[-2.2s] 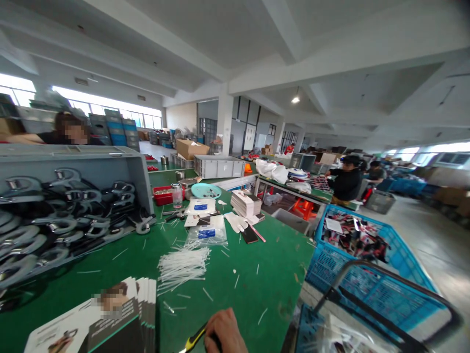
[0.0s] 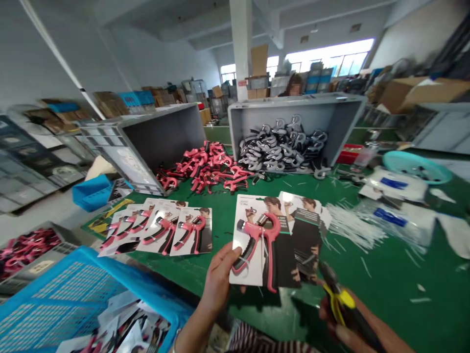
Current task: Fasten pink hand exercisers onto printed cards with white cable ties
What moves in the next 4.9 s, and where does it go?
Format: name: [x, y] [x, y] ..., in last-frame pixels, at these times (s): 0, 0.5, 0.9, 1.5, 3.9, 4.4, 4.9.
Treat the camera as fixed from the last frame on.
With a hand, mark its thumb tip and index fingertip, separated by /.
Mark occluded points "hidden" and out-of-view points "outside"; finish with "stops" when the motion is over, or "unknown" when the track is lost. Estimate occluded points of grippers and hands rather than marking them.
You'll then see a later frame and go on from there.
yellow-handled cutting pliers: [339, 300] [317, 276] [316, 277] [313, 276] [353, 290] stops
printed card with pink exerciser attached: [258, 242] [280, 264] [279, 263] [281, 269] [214, 218] stops
left hand: [241, 247]/[246, 252] [264, 267]/[267, 276] stops
right hand: [335, 319]/[322, 276] [344, 293]/[321, 254] [334, 296]/[321, 256] [339, 298]/[317, 266] [359, 244]/[352, 240] [348, 231]/[348, 233] [360, 223]/[355, 227]

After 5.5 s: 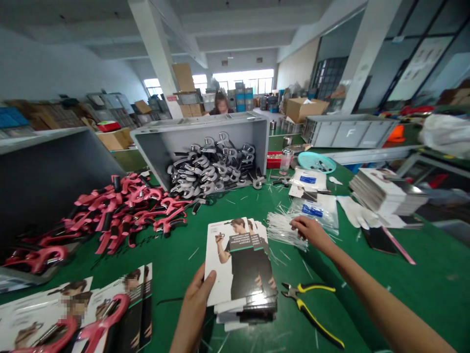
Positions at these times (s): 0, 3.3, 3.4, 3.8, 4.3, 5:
printed backing card: [232, 263] [201, 277] [203, 276] [201, 278] [218, 259] [218, 304]
white cable tie: [294, 226] [197, 271] [200, 269] hidden hidden hidden
white cable tie: hidden hidden hidden hidden [284, 244] [238, 280]
right hand: [292, 222]/[292, 228] [198, 274]/[196, 272] [195, 275]/[196, 275] [257, 232]/[253, 233] [285, 248]/[284, 250] [228, 272]/[213, 270]

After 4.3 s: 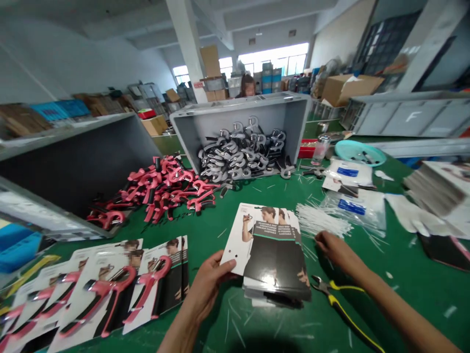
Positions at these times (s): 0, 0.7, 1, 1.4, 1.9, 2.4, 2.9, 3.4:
printed backing card: [251, 241] [256, 283] [261, 287] [272, 284] [257, 292] [253, 302] [251, 292] [262, 264]
white cable tie: [316, 238] [286, 262] [268, 255] [280, 233] [259, 245] [257, 272] [248, 270] [265, 292]
left hand: [234, 256]/[235, 249] [240, 249]/[249, 241] [248, 250]/[254, 242] [259, 254]/[258, 255] [233, 280]/[240, 281] [252, 279]/[246, 262] [243, 264]/[245, 261] [222, 263]/[228, 272]
right hand: [317, 242]/[316, 244] [271, 254]/[259, 249] [264, 251]/[256, 253] [266, 246]/[270, 249] [252, 250]/[257, 255] [254, 274]/[252, 267] [253, 267]/[255, 269] [264, 260]/[260, 263]

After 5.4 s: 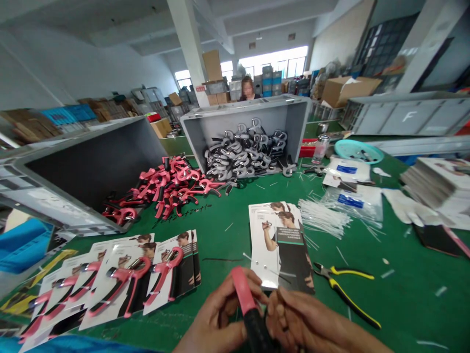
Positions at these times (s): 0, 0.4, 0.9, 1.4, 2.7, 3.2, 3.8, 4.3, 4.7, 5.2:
pink hand exerciser: [247, 299] [270, 258] [275, 226] [277, 238] [278, 244] [278, 243] [277, 239] [271, 237] [266, 241] [266, 240]
white cable tie: [279, 275] [279, 275] [279, 275] hidden [277, 234] [277, 234] [277, 227] [273, 237] stops
left hand: [258, 331]/[261, 299] [264, 249]/[273, 246] [263, 225]/[266, 217] [274, 223]/[278, 221] [275, 230]/[279, 230] [275, 230]/[278, 230] [281, 228]/[282, 232] [281, 266]/[272, 249] [257, 260]/[258, 257] [257, 260]/[263, 257]
right hand: [280, 288]/[266, 312] [291, 275]/[290, 293] [293, 225]/[287, 245] [281, 246]/[278, 247] [279, 240]/[272, 240] [279, 241]/[275, 243] [281, 230]/[278, 231] [281, 233]/[276, 233] [270, 267]/[267, 265] [271, 260]/[270, 265]

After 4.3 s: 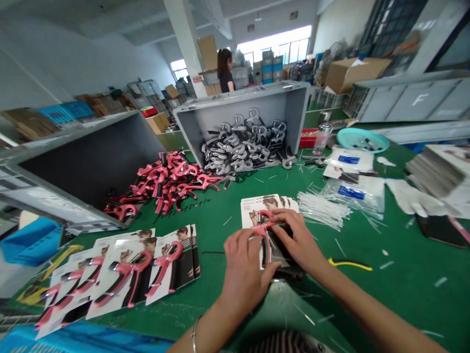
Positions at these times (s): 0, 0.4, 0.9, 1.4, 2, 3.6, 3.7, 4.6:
yellow-handled cutting pliers: [339, 264] [339, 264] [339, 264] [339, 264] [339, 264] hidden [345, 261] [294, 221]
printed backing card: [272, 247] [272, 247] [272, 247] [272, 247] [272, 247] [262, 239] [272, 233] [271, 227]
pink hand exerciser: [267, 230] [260, 235] [258, 235] [261, 234] [261, 233] [261, 231] [271, 224] [271, 219]
white cable tie: [267, 230] [264, 233] [264, 233] [264, 233] [264, 233] [263, 227] [270, 221] hidden
left hand: [276, 259]/[267, 241] [252, 253]/[253, 249] [251, 253]/[257, 250] [258, 252]/[259, 251] [259, 254]/[262, 256] [251, 234]/[248, 220] [262, 229]/[260, 215] [263, 224]/[256, 209]
right hand: [276, 226]/[271, 226] [264, 260]/[262, 258] [265, 253]/[264, 257] [272, 252]/[274, 258] [264, 254]/[268, 258] unknown

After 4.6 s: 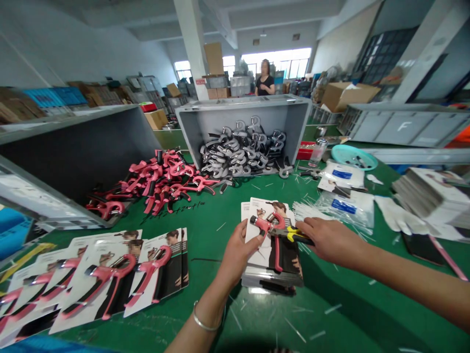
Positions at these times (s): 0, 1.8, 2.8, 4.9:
yellow-handled cutting pliers: [292, 233] [338, 289] stops
printed backing card: [270, 238] [141, 278] [136, 274] [136, 274]
pink hand exerciser: [271, 230] [141, 271] [131, 274] [131, 274]
printed backing card: hidden [265, 241] [262, 245] [239, 251]
white cable tie: hidden hidden [309, 226] [240, 237]
left hand: [262, 234]/[255, 218] [174, 259]/[171, 243] [255, 238]/[246, 225] unknown
right hand: [305, 239]/[298, 233] [326, 269]/[323, 257] [310, 228]/[311, 231] [237, 240]/[236, 242]

